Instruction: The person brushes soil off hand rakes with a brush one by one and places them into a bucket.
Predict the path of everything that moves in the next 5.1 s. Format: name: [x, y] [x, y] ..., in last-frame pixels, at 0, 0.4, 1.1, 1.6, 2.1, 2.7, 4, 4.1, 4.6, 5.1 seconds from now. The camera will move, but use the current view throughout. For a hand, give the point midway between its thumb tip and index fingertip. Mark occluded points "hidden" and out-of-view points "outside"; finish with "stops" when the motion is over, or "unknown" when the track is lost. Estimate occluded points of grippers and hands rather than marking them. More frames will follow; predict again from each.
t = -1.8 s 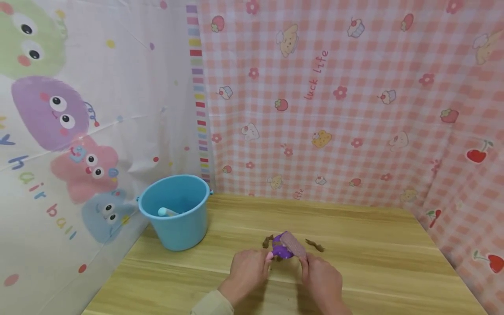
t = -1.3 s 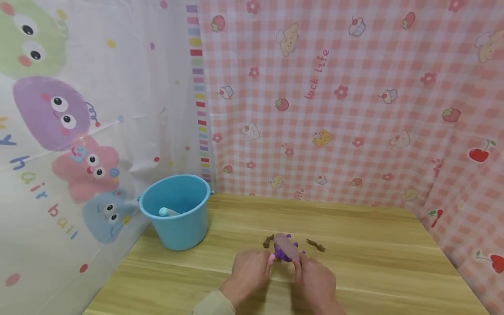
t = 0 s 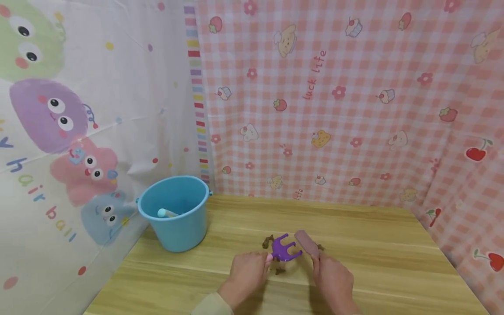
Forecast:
purple hand rake with pink handle: [279, 251] [278, 249] [278, 245] [281, 255] [278, 250] [275, 239] stops
pink cleaning brush: [310, 246] [295, 248] [305, 241] [294, 246] [300, 248] [307, 235] [293, 244] [296, 244] [286, 249] [292, 247]
left hand: [265, 259] [265, 254] [264, 247] [267, 256] [263, 254] [261, 248] [267, 252] stops
right hand: [309, 253] [298, 256] [306, 248] [298, 254] [303, 254] [308, 240] [296, 248] [299, 250] [291, 254] [297, 254]

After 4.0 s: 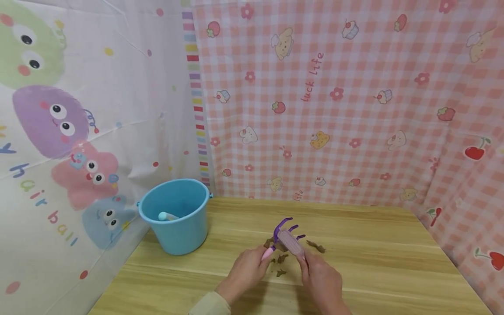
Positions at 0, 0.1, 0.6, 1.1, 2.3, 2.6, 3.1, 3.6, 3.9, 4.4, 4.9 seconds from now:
purple hand rake with pink handle: [276, 236] [275, 237] [274, 235] [273, 238] [273, 242] [270, 239] [271, 240] [275, 250] [274, 246] [276, 246] [273, 243]
right hand: [297, 250] [299, 251] [291, 255] [297, 255] [299, 253] [294, 260] [296, 258] [298, 255] [295, 254] [296, 250] [295, 258]

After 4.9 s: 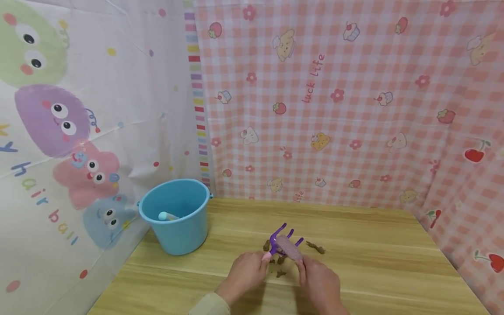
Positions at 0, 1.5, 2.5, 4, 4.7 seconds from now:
purple hand rake with pink handle: [273, 243] [281, 254] [285, 257] [270, 233] [276, 236]
pink cleaning brush: [291, 250] [300, 249] [302, 245] [318, 236] [316, 234]
left hand: [265, 259] [268, 263] [271, 265] [257, 243] [259, 245]
right hand: [295, 259] [302, 254] [304, 248] [319, 240] [316, 239]

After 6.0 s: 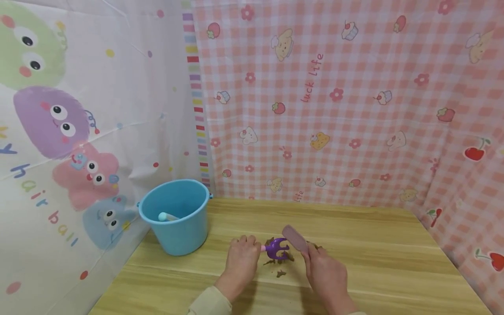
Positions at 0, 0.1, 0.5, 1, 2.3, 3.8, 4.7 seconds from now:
purple hand rake with pink handle: [272, 249] [274, 251] [272, 251] [273, 249] [283, 245] [279, 242] [260, 217]
pink cleaning brush: [298, 241] [289, 242] [292, 245] [288, 245] [306, 238] [313, 242] [349, 246]
left hand: [254, 247] [256, 247] [255, 247] [255, 245] [263, 246] [264, 250] [246, 226]
right hand: [299, 247] [294, 247] [298, 249] [295, 247] [307, 243] [315, 248] [349, 253]

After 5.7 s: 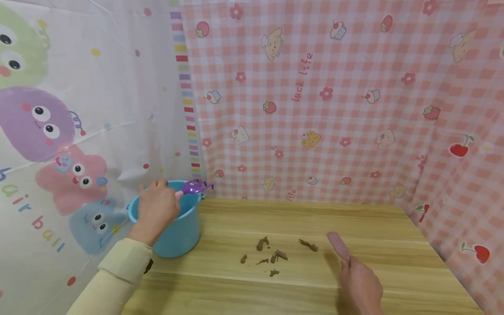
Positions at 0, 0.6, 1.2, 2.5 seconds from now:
purple hand rake with pink handle: [191, 188] [164, 202] [170, 212] [148, 219]
pink cleaning brush: [339, 249] [340, 249] [336, 249] [314, 262]
left hand: [177, 195] [154, 200] [158, 202] [197, 193]
right hand: [340, 256] [340, 256] [337, 256] [316, 270]

